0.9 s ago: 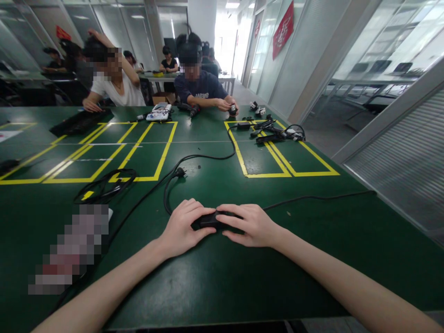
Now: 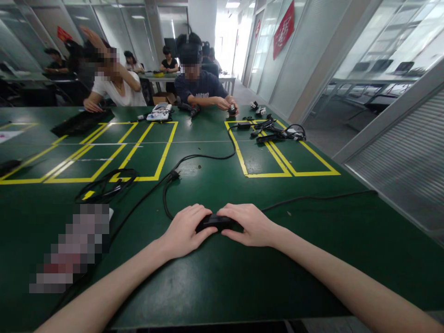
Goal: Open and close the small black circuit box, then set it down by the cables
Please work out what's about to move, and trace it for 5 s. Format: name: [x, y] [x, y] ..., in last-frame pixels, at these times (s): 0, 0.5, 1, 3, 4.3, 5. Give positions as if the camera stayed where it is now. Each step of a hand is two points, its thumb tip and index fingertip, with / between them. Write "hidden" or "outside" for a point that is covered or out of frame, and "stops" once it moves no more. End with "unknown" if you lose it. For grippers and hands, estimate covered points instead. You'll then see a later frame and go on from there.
small black circuit box with power cord: [216, 222] [248, 187] hidden hidden [219, 217] [216, 213]
black plastic box lid: [216, 220] [248, 185] hidden hidden [218, 198] [217, 199]
left hand: [216, 226]/[211, 221] [201, 213]/[208, 192] [205, 226]/[214, 217] [205, 226]/[213, 217] [203, 217]/[209, 214] [202, 210]/[206, 211]
right hand: [221, 231]/[215, 219] [252, 190]/[244, 178] unknown

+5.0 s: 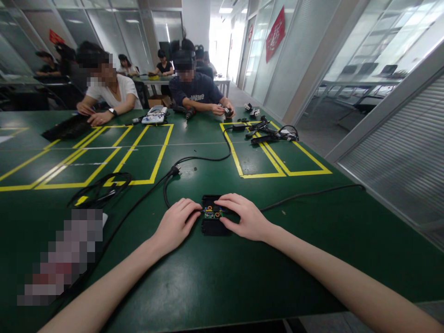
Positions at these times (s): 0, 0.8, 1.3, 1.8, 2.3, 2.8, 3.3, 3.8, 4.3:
small black circuit box with power cord: [213, 215] [216, 223] [215, 218] [215, 219] [215, 219] [215, 220] [216, 221] [214, 220] [217, 224]
black plastic box lid: [212, 200] [212, 200] [212, 200] [214, 201] [214, 205] [214, 212] [216, 216] [214, 218] [217, 222]
left hand: [199, 212]/[203, 213] [199, 222]/[203, 224] [199, 217]/[202, 221] [202, 224]/[206, 205] [202, 226]/[203, 214] [201, 226]/[201, 217] [204, 226]/[210, 213] [210, 225]/[210, 218] [216, 231]/[210, 224]
right hand: [222, 218]/[213, 206] [233, 222]/[233, 224] [230, 218]/[230, 221] [227, 204]/[224, 197] [226, 208]/[222, 199] [230, 213]/[224, 213] [225, 229]/[214, 215] [219, 228]/[215, 216] [218, 233]/[216, 220]

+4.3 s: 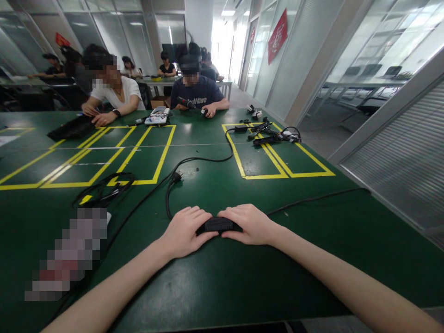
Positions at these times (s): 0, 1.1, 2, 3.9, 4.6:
small black circuit box with power cord: [219, 225] [251, 180] [296, 170] [300, 170] [299, 172]
black plastic box lid: [219, 223] [250, 178] [296, 168] hidden hidden
left hand: [218, 232]/[211, 224] [202, 218]/[211, 204] [207, 230]/[214, 227] stops
right hand: [220, 234]/[218, 220] [261, 179]/[254, 182] [295, 171]/[298, 168] [292, 172]/[308, 160] [293, 174]/[297, 169]

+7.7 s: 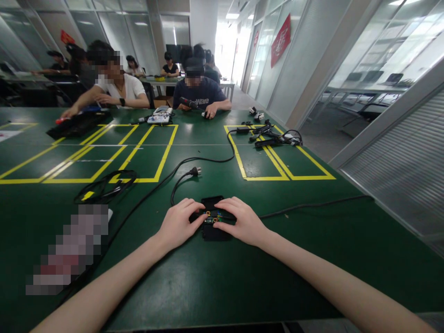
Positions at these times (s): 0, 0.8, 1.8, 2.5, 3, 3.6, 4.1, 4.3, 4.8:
small black circuit box with power cord: [213, 218] [211, 216] [211, 214] [214, 230] [212, 219] stops
left hand: [205, 213]/[205, 211] [204, 211]/[201, 210] [196, 212]/[200, 213] [209, 247]/[202, 232] [203, 227]/[201, 221] [197, 215]/[196, 222] [205, 222]/[203, 210] [204, 227]/[204, 209] [203, 228]/[208, 212]
right hand: [213, 226]/[211, 209] [221, 217]/[216, 207] [228, 214]/[231, 216] [229, 227]/[233, 230] [227, 218]/[229, 221] [229, 217]/[228, 220] [230, 211]/[224, 208] [226, 214]/[215, 206] [224, 209]/[222, 212]

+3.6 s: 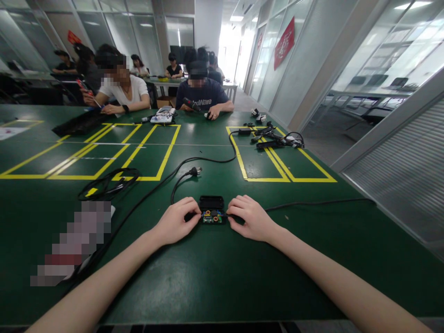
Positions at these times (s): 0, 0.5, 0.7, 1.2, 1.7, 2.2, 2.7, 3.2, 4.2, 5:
black plastic box lid: [212, 202] [212, 202] [211, 201] [214, 204] [215, 205] [214, 207] [213, 214] [214, 216] [216, 221] [215, 222]
left hand: [198, 213]/[197, 220] [205, 221]/[204, 209] [204, 225]/[205, 208] [204, 227]/[209, 211] [203, 227]/[202, 213] [204, 227]/[202, 210] [203, 227]/[209, 207] [207, 224]/[208, 214] [213, 231]/[209, 224] [215, 231]/[216, 219]
right hand: [229, 217]/[228, 220] [231, 211]/[224, 207] [227, 213]/[216, 205] [225, 209]/[223, 211] [227, 210]/[220, 199] [227, 212]/[221, 207] [226, 223]/[221, 218] [224, 227]/[211, 208] [220, 230]/[215, 221] [216, 231]/[215, 222]

